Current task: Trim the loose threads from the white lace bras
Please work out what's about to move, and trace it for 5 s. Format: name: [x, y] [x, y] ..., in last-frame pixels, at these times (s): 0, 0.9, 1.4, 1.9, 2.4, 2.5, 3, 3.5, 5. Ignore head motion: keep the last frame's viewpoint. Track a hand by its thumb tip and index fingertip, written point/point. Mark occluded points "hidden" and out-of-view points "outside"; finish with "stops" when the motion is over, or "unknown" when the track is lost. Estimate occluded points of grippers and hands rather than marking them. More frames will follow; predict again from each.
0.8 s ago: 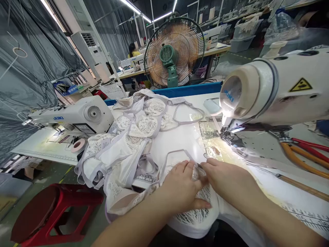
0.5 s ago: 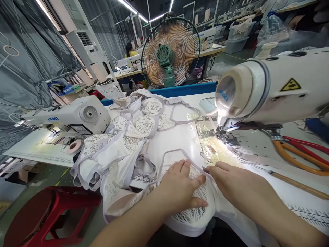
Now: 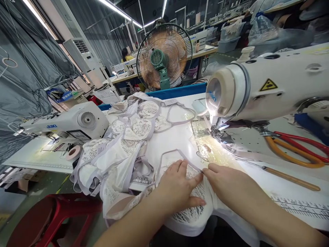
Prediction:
small metal thread snips: [204, 172] [211, 176] [216, 177] [204, 172] [210, 174] [206, 175] [207, 174] [213, 178] [244, 164]
left hand: [208, 208]/[203, 174] [209, 210]/[204, 175] [226, 218]/[206, 178] [222, 219]/[209, 178] [222, 220]/[209, 179] [221, 220]/[209, 179] [219, 218]/[209, 179] [220, 220]/[209, 180] [224, 217]/[206, 180]
right hand: [220, 180]/[211, 184] [228, 184]/[218, 191] [224, 182]/[225, 190] [211, 177]/[213, 183] [219, 179]/[215, 182] [216, 179]/[213, 183] [216, 179]/[211, 182] [229, 187]/[224, 192] [236, 170]/[237, 177]

